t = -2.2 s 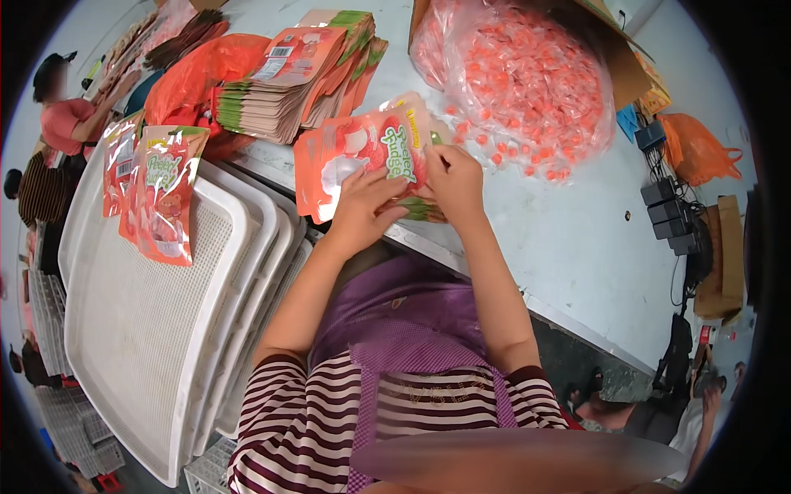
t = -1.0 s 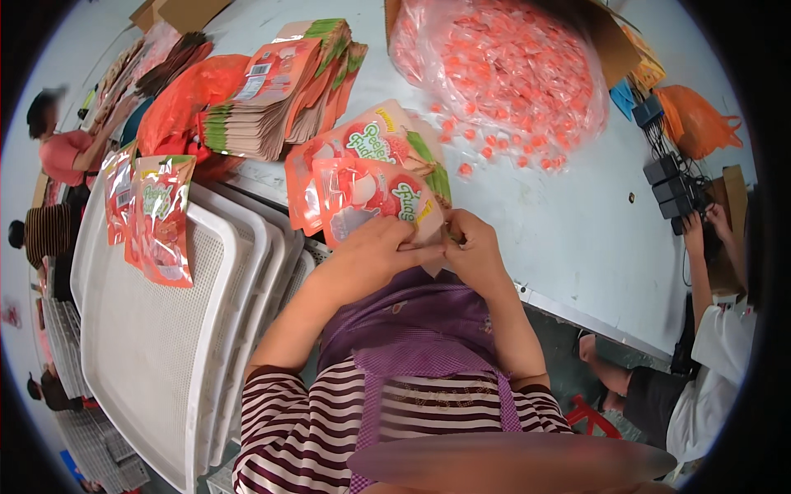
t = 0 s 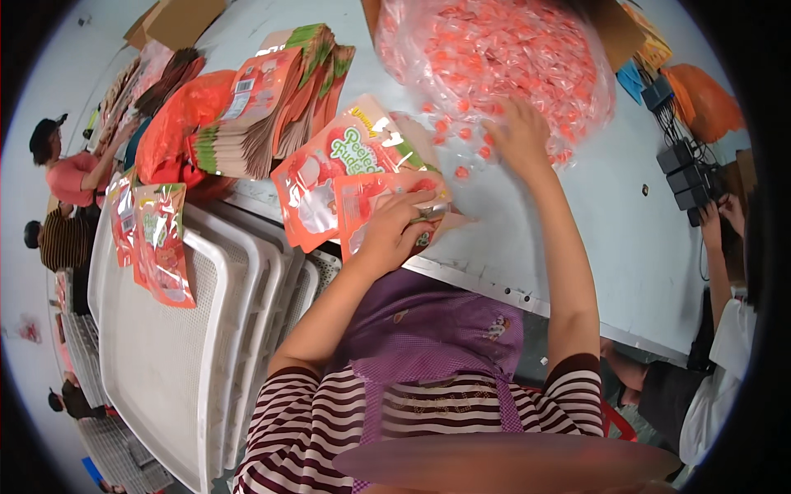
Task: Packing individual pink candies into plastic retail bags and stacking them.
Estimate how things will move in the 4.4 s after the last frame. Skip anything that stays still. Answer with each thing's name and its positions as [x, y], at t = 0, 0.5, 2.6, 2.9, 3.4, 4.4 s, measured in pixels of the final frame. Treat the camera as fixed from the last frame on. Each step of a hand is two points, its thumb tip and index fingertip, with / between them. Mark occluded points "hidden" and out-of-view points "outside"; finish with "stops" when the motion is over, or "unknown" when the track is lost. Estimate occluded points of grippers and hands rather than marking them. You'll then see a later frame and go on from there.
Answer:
cluster of wrapped pink candies: [525, 138] [537, 147] [586, 205] stops
left hand: [425, 228]/[423, 218] [422, 228]/[414, 221] [410, 224]/[401, 218] [403, 221]/[399, 217] [406, 223]/[395, 218] [403, 221]/[400, 213]
right hand: [488, 124]/[501, 102] [499, 147]/[500, 133] [509, 255]/[523, 234] [542, 253]/[559, 235] [568, 268]/[580, 254] [539, 245]/[555, 224]

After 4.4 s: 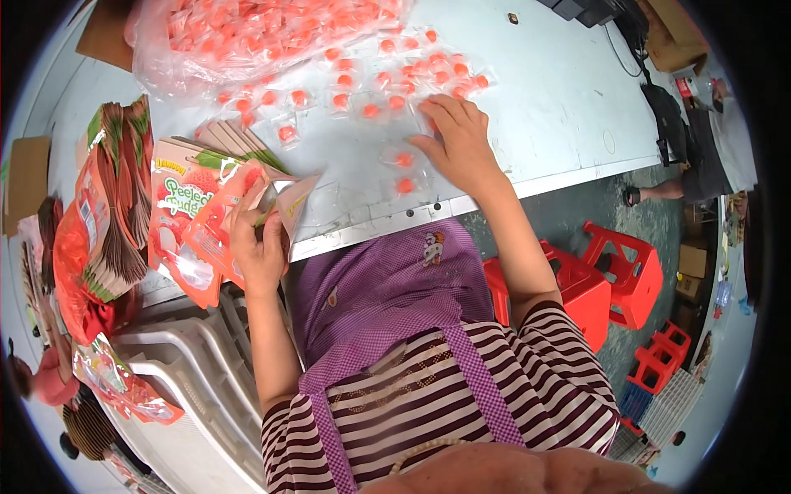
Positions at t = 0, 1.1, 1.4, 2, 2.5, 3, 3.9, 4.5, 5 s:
left hand: [267, 215]/[258, 212] [273, 215]/[262, 213] [281, 213]/[268, 217] stops
right hand: [418, 140]/[421, 108] [381, 167]/[372, 141] [382, 170]/[375, 152] [349, 132]/[342, 103] [357, 148]/[352, 134] [345, 102]/[344, 80] [303, 118]/[303, 93] [292, 133]/[282, 105] [306, 151]/[301, 130]

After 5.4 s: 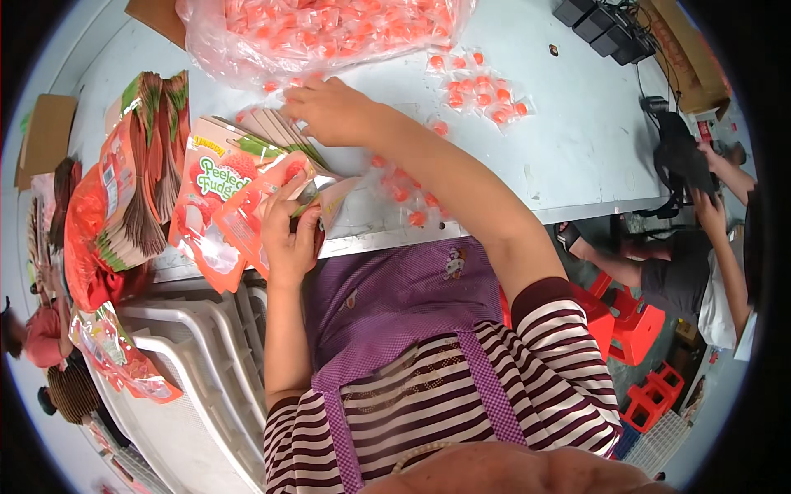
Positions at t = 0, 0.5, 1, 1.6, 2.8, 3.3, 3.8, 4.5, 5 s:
orange-pink printed candy pouch: [269, 210] [270, 208] [271, 209] [271, 206] [296, 194] [288, 186] [285, 173] [284, 179] [296, 185]
large handful of wrapped pink candies: hidden [399, 178] [394, 161] [392, 170] [408, 103] [348, 129] [354, 111] [349, 126] hidden
left hand: [316, 209]/[298, 213] [318, 207]/[300, 211] [318, 207]/[304, 206] [317, 207]/[301, 206] [342, 190]/[338, 171] [344, 167]/[336, 156] [349, 147]/[348, 134] [344, 152]/[337, 147] [344, 171]/[338, 167]
right hand: [298, 131]/[289, 116] [369, 150]/[363, 142] [395, 140]/[382, 114] [370, 213]/[342, 154] [398, 62]/[397, 63] [344, 101]/[342, 103] [345, 109]/[342, 97] [344, 100]/[347, 116] [340, 125]/[347, 134]

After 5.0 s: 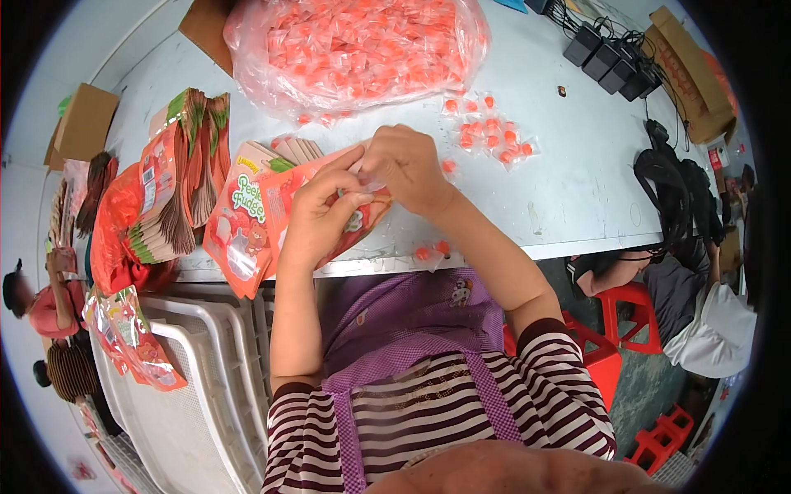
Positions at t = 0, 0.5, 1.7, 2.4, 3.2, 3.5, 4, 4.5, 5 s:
orange-pink printed candy pouch: [321, 207] [323, 219] [322, 210] [321, 221] [341, 205] [347, 203] [349, 207] [356, 212] [373, 234]
large handful of wrapped pink candies: hidden hidden [331, 182] [329, 211] hidden hidden hidden hidden hidden
small handful of wrapped pink candies: [434, 249] [434, 249] [434, 249] [418, 232] [417, 193] [413, 192] [400, 181] hidden hidden
wrapped pink candy: [423, 253] [423, 253] [423, 253] [402, 234] hidden hidden hidden hidden hidden
left hand: [364, 200]/[359, 195] [344, 200]/[333, 195] [290, 205]/[275, 203] [298, 244]/[281, 242] [380, 211]/[386, 206] [382, 211]/[389, 207] [388, 201]/[387, 197] [369, 192]/[362, 188] [374, 227]/[360, 224]
right hand: [362, 159]/[368, 167] [349, 211]/[352, 196] [440, 254]/[443, 171] [401, 248]/[399, 192] [431, 189]/[443, 184] [433, 203]/[432, 188] [405, 154]/[403, 153] [377, 227]/[391, 186] [371, 273]/[402, 218]

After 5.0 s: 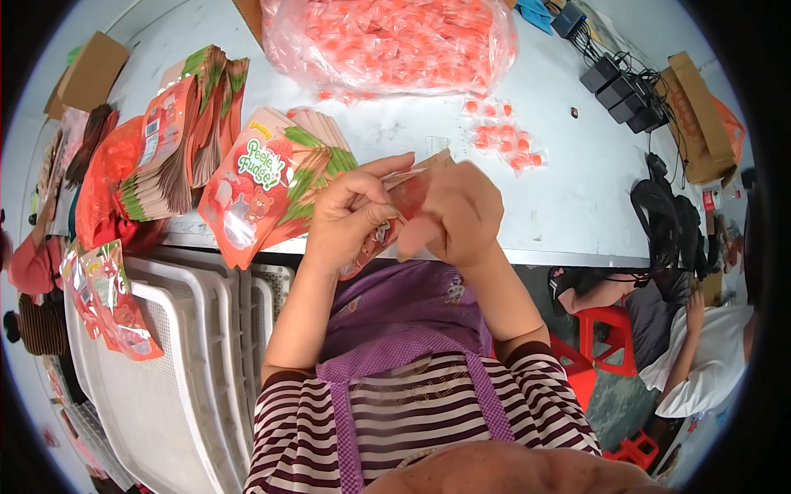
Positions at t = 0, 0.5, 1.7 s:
orange-pink printed candy pouch: [393, 212] [390, 248] [379, 239]
left hand: [391, 207]/[379, 202] [394, 256]/[384, 266] [334, 253]/[332, 239]
right hand: [391, 249]/[426, 200] [400, 304]/[392, 282] [429, 228]/[436, 222]

